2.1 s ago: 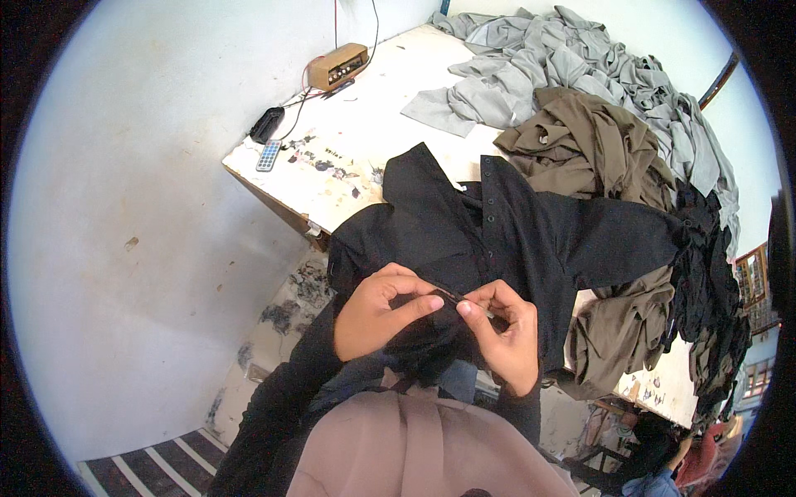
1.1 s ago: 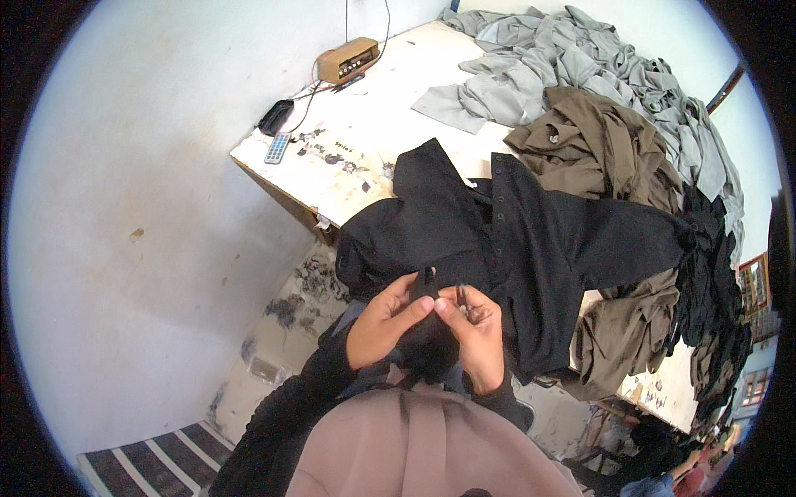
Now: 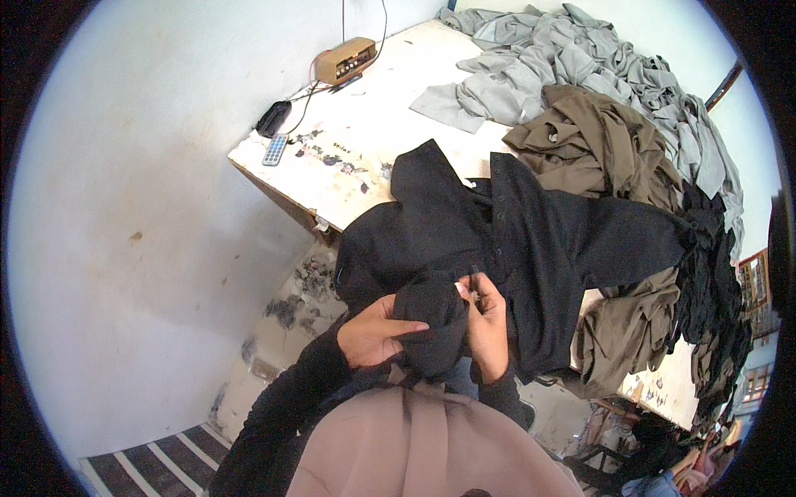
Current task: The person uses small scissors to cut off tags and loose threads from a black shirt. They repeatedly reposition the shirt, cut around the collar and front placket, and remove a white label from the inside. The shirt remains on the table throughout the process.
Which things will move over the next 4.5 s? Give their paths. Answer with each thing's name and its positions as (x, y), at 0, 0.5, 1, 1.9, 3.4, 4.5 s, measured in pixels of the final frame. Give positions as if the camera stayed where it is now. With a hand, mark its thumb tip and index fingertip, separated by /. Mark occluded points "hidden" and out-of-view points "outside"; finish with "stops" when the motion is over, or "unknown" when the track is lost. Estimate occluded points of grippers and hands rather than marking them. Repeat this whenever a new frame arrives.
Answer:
black button-up shirt: (488, 248) (488, 250) (492, 250) hidden (526, 292) (482, 207)
small black thread snips: (474, 288) (479, 334) (536, 305) (495, 311) (692, 282) (591, 293)
left hand: (416, 327)/(436, 299) (416, 314)/(405, 227) (414, 321)/(414, 233) unknown
right hand: (455, 284)/(458, 281) (454, 334)/(454, 311) (511, 276)/(515, 275) (476, 312)/(495, 299) (674, 284)/(667, 251) (573, 292)/(577, 279)

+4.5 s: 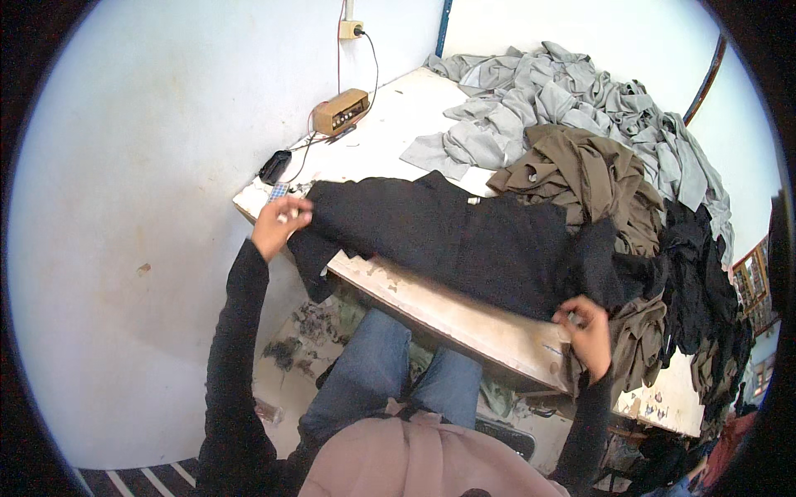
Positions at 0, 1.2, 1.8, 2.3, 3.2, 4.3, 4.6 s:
black button-up shirt: (466, 248) (441, 272) (441, 272) (445, 286) stops
small black thread snips: (575, 319) (467, 303) (468, 304) (475, 334) (455, 338) (460, 317) (451, 311)
left hand: (308, 218)/(308, 209) (405, 276)/(398, 277) (399, 343)/(401, 343) (424, 347)/(424, 326) (416, 338)/(417, 330) (419, 338)/(424, 322) (416, 336)/(427, 326)
right hand: (557, 320)/(560, 307) (455, 303)/(465, 292) (454, 305)/(468, 290) (454, 330)/(458, 317) (446, 342)/(457, 336) (454, 318)/(463, 313) (443, 316)/(452, 308)

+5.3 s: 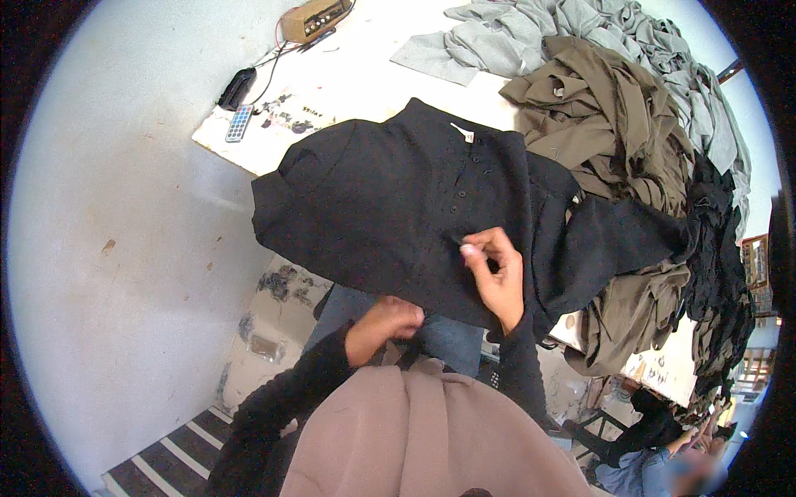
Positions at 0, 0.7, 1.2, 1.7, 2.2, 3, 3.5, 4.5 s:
small black thread snips: (470, 248) (491, 240) (465, 274) (447, 292) (462, 277) (464, 236) (468, 217) (476, 181)
left hand: (422, 315)/(424, 310) (392, 298)/(381, 282) (414, 284)/(424, 280) (416, 292)/(424, 289) (411, 289)/(420, 270) (413, 294)/(419, 275) (415, 297)/(410, 273) (418, 295)/(416, 276)
right hand: (466, 243)/(468, 245) (480, 244)/(494, 231) (456, 278)/(468, 268) (439, 293)/(448, 285) (453, 280)/(465, 271) (458, 234)/(471, 231) (462, 215)/(475, 214) (475, 186)/(485, 181)

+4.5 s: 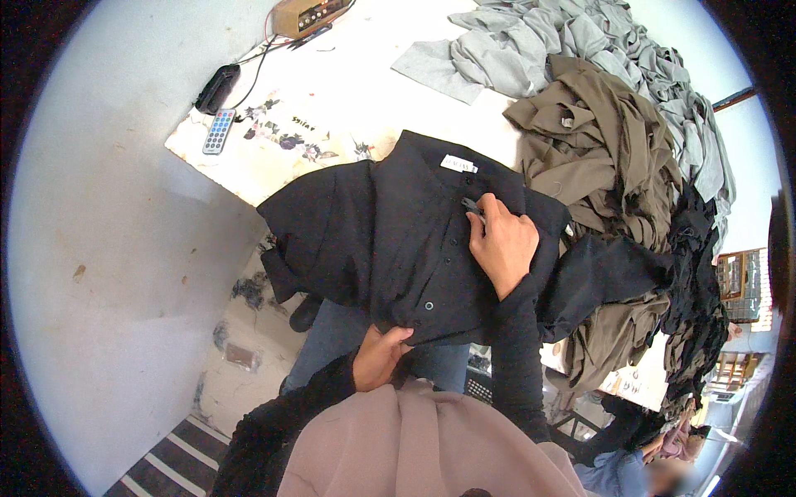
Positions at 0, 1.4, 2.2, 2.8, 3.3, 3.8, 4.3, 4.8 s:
black button-up shirt: (442, 246) (440, 253) (448, 245) (445, 252) (450, 257) (454, 257) (455, 259) (480, 287)
small black thread snips: (475, 210) (458, 267) (421, 244) (430, 244) (424, 274) (425, 279) (467, 273) hidden
left hand: (412, 327)/(407, 302) (389, 227)/(374, 223) (395, 219)/(389, 213) (394, 263)/(382, 234) (393, 265)/(365, 213) (396, 269)/(374, 222) (405, 277)/(376, 228) (350, 243)/(403, 245)
right hand: (474, 215)/(485, 211) (448, 266)/(459, 260) (412, 242)/(426, 242) (416, 245)/(432, 237) (418, 276)/(429, 265) (416, 284)/(430, 273) (447, 261)/(471, 246) (403, 330)/(391, 322)

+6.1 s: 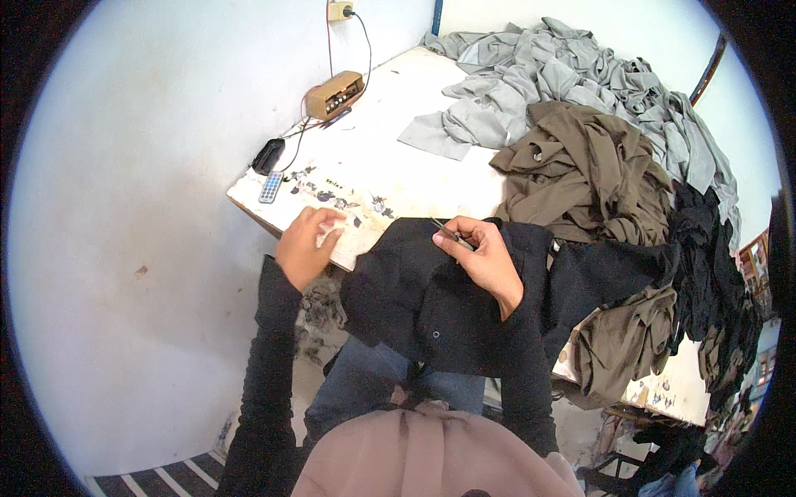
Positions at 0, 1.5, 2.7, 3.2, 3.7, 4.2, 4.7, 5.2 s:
black button-up shirt: (466, 296) (463, 293) (470, 298) (470, 319) (472, 318) (468, 321) (464, 321) (460, 318)
small black thread snips: (453, 235) (479, 248) (474, 301) (501, 303) (521, 293) (473, 313) (484, 316) (475, 316)
left hand: (351, 238)/(342, 226) (394, 247)/(390, 236) (429, 285)/(408, 281) (428, 301)/(426, 284) (420, 297)/(426, 286) (442, 314)/(435, 280) stops
right hand: (436, 239)/(440, 245) (464, 239)/(471, 216) (454, 302)/(471, 296) (473, 299)/(479, 297) (494, 294)/(515, 272) (458, 308)/(458, 289) (467, 314)/(484, 311) (459, 314)/(474, 311)

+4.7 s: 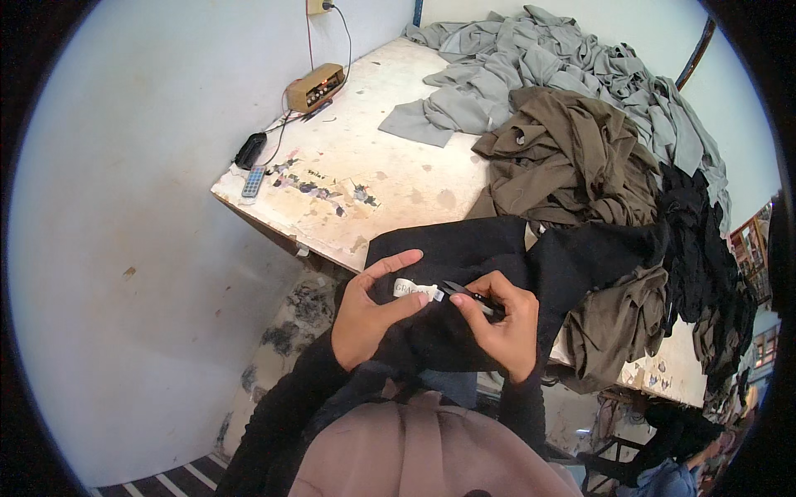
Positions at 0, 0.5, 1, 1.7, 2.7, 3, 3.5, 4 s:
black button-up shirt: (450, 304) (445, 302) (447, 303) (447, 300) (447, 302) (454, 300) (466, 298) (471, 293)
small black thread snips: (470, 298) (461, 299) (435, 296) (441, 293) (434, 303) (536, 272) (515, 284) (531, 289)
left hand: (424, 299)/(419, 258) (423, 302)/(419, 262) (429, 314)/(432, 274) (425, 299)/(424, 253) (429, 309)/(425, 256) (410, 288)/(398, 240) (446, 300)/(449, 254) (404, 194)/(407, 191)
right hand: (453, 297)/(470, 294) (444, 297)/(460, 293) (447, 301)/(435, 282) (427, 297)/(449, 290) (437, 295)/(436, 282) (503, 262)/(524, 247) (490, 286)/(486, 282) (506, 287)/(504, 283)

